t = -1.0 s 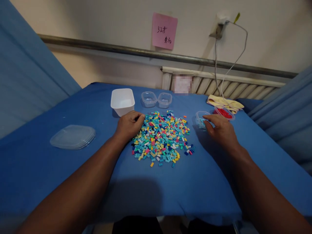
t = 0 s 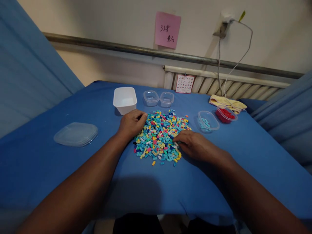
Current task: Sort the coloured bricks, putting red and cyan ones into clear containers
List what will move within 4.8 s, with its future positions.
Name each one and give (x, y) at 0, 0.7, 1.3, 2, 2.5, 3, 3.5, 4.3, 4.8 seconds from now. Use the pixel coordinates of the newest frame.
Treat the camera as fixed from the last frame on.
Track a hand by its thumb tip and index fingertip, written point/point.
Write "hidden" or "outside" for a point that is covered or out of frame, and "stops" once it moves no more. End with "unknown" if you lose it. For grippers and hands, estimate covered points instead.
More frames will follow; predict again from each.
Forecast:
small cyan brick: (174, 140) (193, 128) (201, 121) hidden hidden hidden hidden hidden hidden
small cyan brick: hidden hidden hidden hidden hidden (178, 135) (178, 134) (210, 116) hidden
right hand: (180, 144)/(172, 144) (194, 130)/(192, 130) (203, 124)/(198, 122) (189, 141)/(181, 139) (181, 135)/(178, 138) (182, 137)/(180, 139) (182, 135)/(180, 139) (211, 118)/(209, 115) (177, 146)/(174, 150)

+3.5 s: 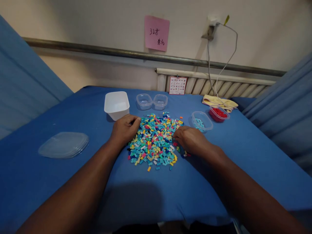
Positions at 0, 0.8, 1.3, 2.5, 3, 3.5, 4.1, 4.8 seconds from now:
small cyan brick: (174, 137) (204, 117) hidden hidden hidden hidden hidden hidden
small cyan brick: hidden hidden hidden hidden (175, 150) (185, 137) (176, 146) (197, 121)
right hand: (177, 138)/(176, 142) (205, 119)/(203, 116) (173, 150)/(171, 154) (182, 153)/(176, 151) (181, 154)/(178, 156) (188, 140)/(186, 141) (180, 150)/(178, 150) (197, 127)/(193, 122)

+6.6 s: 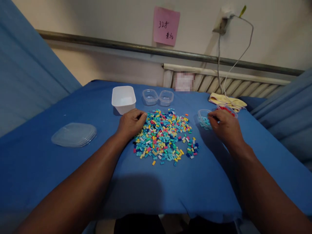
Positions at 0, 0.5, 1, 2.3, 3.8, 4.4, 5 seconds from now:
left hand: (146, 114)/(146, 118) (146, 114)/(147, 118) (161, 131)/(162, 132) (160, 136)/(159, 140) (152, 120)/(152, 123) stops
right hand: (211, 117)/(208, 116) (174, 173)/(171, 164) (185, 149)/(183, 150) (185, 150)/(180, 149) (185, 156)/(183, 157) (182, 146)/(181, 146) (182, 148)/(181, 151)

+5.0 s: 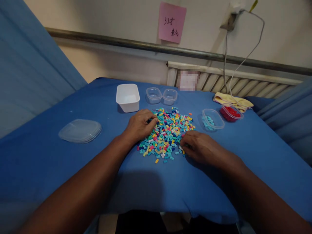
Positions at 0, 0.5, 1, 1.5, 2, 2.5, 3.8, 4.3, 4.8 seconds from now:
small cyan brick: hidden hidden hidden hidden (175, 143) (210, 116) hidden hidden hidden
small cyan brick: hidden hidden hidden hidden hidden hidden (183, 141) (209, 117) hidden
right hand: (184, 146)/(183, 150) (181, 146)/(181, 150) (183, 138)/(182, 142) (181, 141)/(180, 143) (177, 145)/(176, 148) (213, 117)/(210, 115) (188, 142)/(187, 144) (209, 121)/(206, 119) (176, 162)/(167, 160)

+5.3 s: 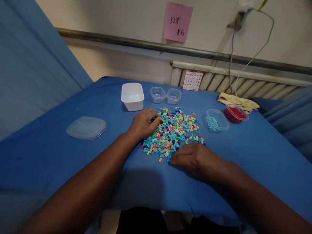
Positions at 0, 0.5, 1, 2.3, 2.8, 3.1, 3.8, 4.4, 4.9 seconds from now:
small cyan brick: hidden hidden hidden (173, 142) (214, 116) hidden hidden hidden hidden

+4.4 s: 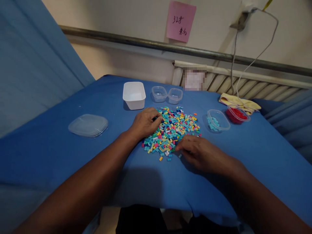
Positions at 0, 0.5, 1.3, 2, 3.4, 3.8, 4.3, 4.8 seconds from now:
right hand: (183, 153)/(175, 154) (182, 151)/(181, 156) (182, 143)/(176, 142) (177, 153)/(175, 154) (178, 141)/(180, 124) (174, 175)/(171, 140) (185, 191)/(176, 148) (197, 145)/(192, 143)

